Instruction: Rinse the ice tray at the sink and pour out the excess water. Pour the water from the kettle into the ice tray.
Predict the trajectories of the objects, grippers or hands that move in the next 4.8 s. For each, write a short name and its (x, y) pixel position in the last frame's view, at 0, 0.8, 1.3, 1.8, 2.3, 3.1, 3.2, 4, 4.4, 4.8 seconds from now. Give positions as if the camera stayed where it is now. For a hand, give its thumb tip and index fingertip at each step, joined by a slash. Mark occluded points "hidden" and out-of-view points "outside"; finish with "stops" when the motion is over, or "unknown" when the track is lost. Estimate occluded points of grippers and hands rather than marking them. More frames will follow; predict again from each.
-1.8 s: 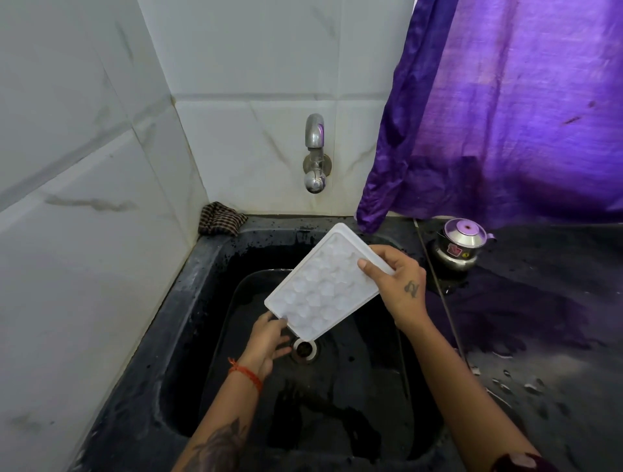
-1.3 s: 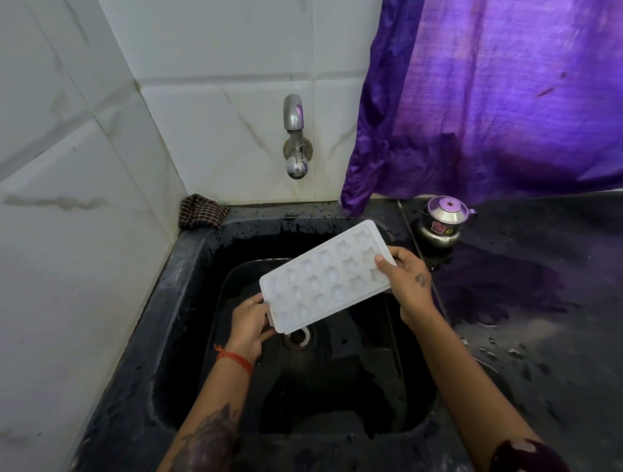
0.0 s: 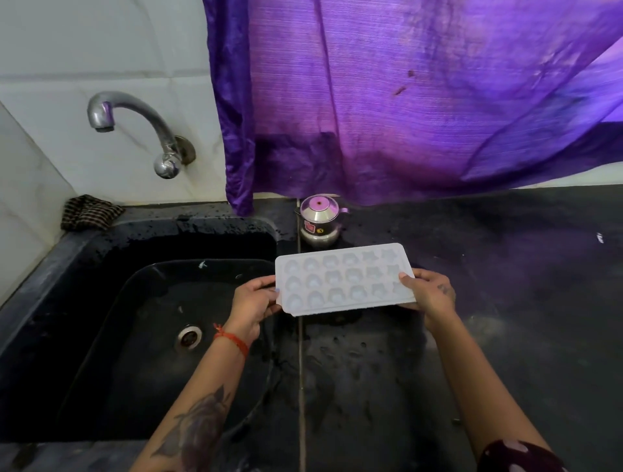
white plastic ice tray: (345, 279) (362, 278) stops
small steel kettle with lid: (319, 221) (319, 221) (319, 221) (319, 219) (319, 220) (353, 235) (356, 239) (351, 244) stops
left hand: (278, 293)/(279, 277) (299, 289)/(299, 277) (298, 249)/(282, 236) (323, 231)/(304, 215) (327, 235)/(312, 216) (359, 252)/(341, 232) (363, 255)/(345, 236) (356, 258)/(346, 250) stops
right hand: (400, 276)/(401, 273) (415, 273)/(416, 275) (385, 237)/(399, 226) (326, 221)/(343, 204) (325, 225)/(342, 221) (362, 228)/(376, 230) (366, 228)/(379, 232) (354, 227)/(372, 233) stops

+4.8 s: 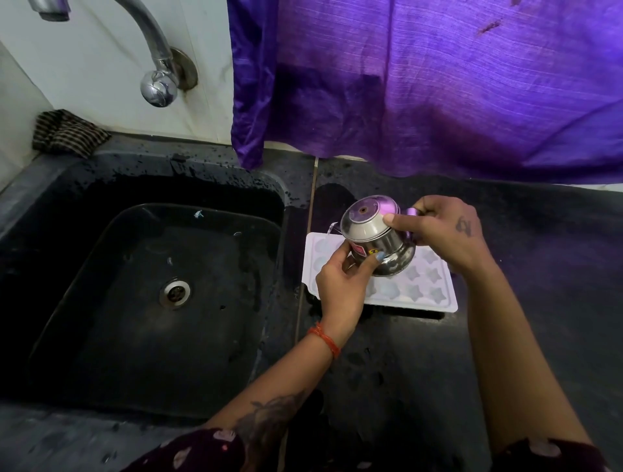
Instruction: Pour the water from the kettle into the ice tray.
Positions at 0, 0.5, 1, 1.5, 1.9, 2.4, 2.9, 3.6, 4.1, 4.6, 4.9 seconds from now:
small steel kettle with lid: (377, 235) (374, 232) (375, 235) (377, 232) (392, 240) (401, 247) (402, 248) (416, 249) (423, 253) stops
left hand: (379, 252)/(370, 241) (378, 248)/(365, 233) (377, 251)/(368, 239) (379, 249)/(360, 229) (394, 256)/(383, 243) (400, 261)/(390, 251) (401, 261)/(390, 250) (416, 262)/(407, 250) (421, 264)/(412, 254) (423, 263)/(415, 254) (424, 262)/(415, 250)
right hand: (385, 213)/(406, 225) (387, 213)/(400, 225) (383, 210)/(402, 224) (393, 216)/(403, 226) (403, 214)/(417, 228) (407, 217)/(427, 236) (408, 218)/(426, 237) (430, 221)/(442, 239) (430, 219)/(447, 238) (434, 221)/(449, 243) (439, 227)/(452, 245)

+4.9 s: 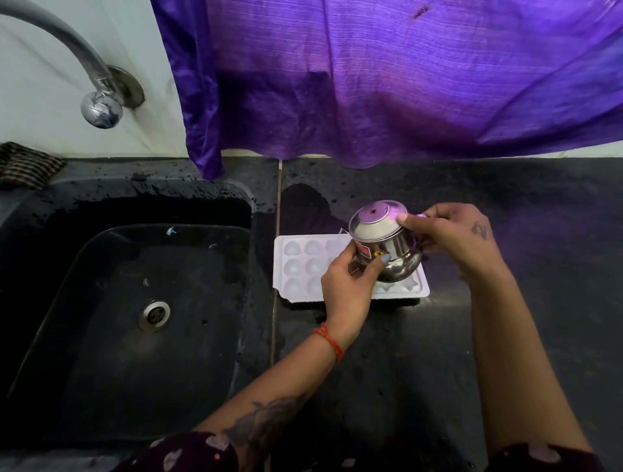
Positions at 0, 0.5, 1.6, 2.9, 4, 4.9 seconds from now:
small steel kettle with lid: (385, 239) (403, 244) (412, 245) (439, 245) (457, 247) (464, 253)
left hand: (386, 252)/(378, 240) (405, 255)/(397, 247) (411, 256)/(404, 247) (444, 257)/(432, 251) (457, 261)/(446, 251) (457, 265)/(452, 257)
right hand: (394, 215)/(411, 232) (411, 211)/(429, 231) (421, 212)/(438, 235) (450, 209)/(467, 232) (473, 213)/(487, 235) (475, 215)/(493, 241)

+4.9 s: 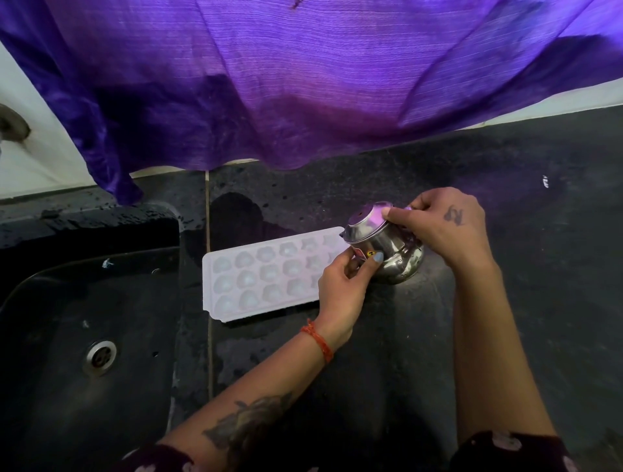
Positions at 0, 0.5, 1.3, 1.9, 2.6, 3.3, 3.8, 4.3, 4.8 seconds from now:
small steel kettle with lid: (383, 241) (378, 234) (277, 260) (260, 270) (262, 266) (287, 261) (289, 262) (291, 263) (300, 258)
left hand: (380, 254)/(376, 246) (379, 250)/(369, 237) (284, 276)/(272, 262) (266, 283)/(263, 278) (269, 280)/(264, 272) (295, 276)/(288, 267) (294, 277)/(290, 270) (294, 278)/(291, 269) (309, 273)/(300, 264)
right hand: (384, 203)/(405, 226) (386, 202)/(405, 222) (276, 233)/(300, 243) (242, 238)/(271, 247) (246, 235)/(275, 243) (278, 230)/(302, 240) (267, 228)/(299, 239) (264, 228)/(300, 240) (294, 226)/(316, 236)

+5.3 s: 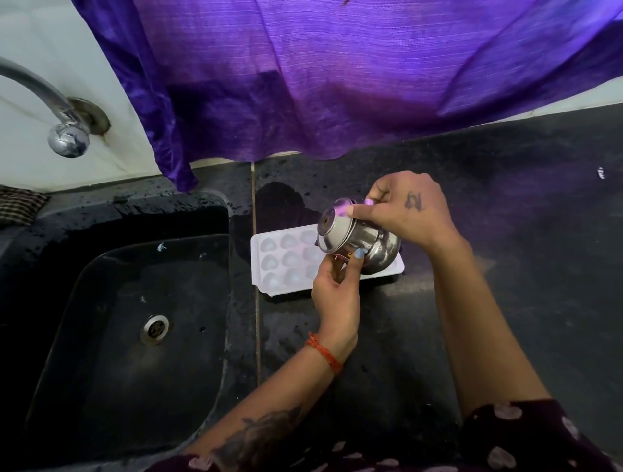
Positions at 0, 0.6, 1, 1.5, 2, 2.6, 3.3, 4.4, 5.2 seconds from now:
small steel kettle with lid: (357, 236) (360, 237) (362, 234) (380, 234) (386, 235) (387, 232) (413, 228) (409, 232) (423, 233)
left hand: (361, 249)/(357, 247) (361, 252)/(358, 247) (369, 250)/(362, 243) (387, 245)/(379, 244) (384, 251)/(385, 249) (392, 246)/(386, 242) (404, 248)/(408, 242) (409, 250)/(406, 246) (426, 251)/(419, 248)
right hand: (341, 203)/(367, 214) (340, 201)/(369, 212) (355, 202)/(379, 213) (371, 198)/(395, 210) (371, 196)/(398, 210) (382, 198)/(404, 211) (405, 190)/(428, 205) (420, 203)/(434, 217) (433, 204)/(447, 216)

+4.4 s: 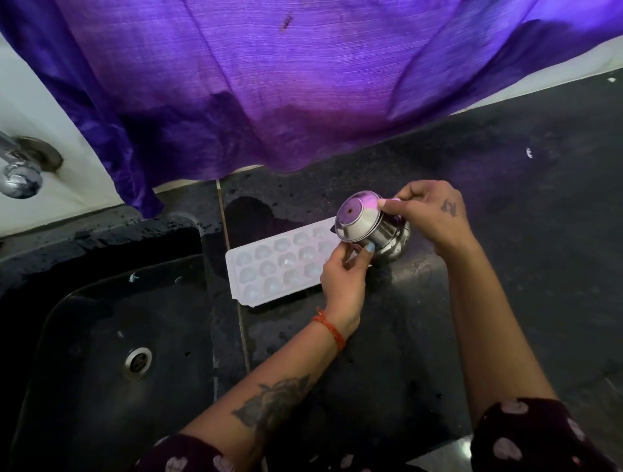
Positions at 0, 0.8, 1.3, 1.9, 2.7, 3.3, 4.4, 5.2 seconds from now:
small steel kettle with lid: (371, 227) (383, 227) (393, 217) (395, 215) (397, 213) (378, 213) (285, 253) (285, 252)
left hand: (373, 244)/(371, 240) (388, 242)/(383, 240) (405, 231)/(396, 235) (393, 231)/(390, 230) (392, 229)/(388, 227) (388, 224)/(376, 227) (288, 270)/(288, 266) (289, 268)/(287, 262)
right hand: (376, 200)/(390, 210) (388, 199)/(401, 208) (390, 190)/(402, 196) (383, 184)/(402, 191) (381, 181)/(401, 188) (369, 186)/(387, 190) (260, 229)/(279, 229) (262, 228)/(280, 229)

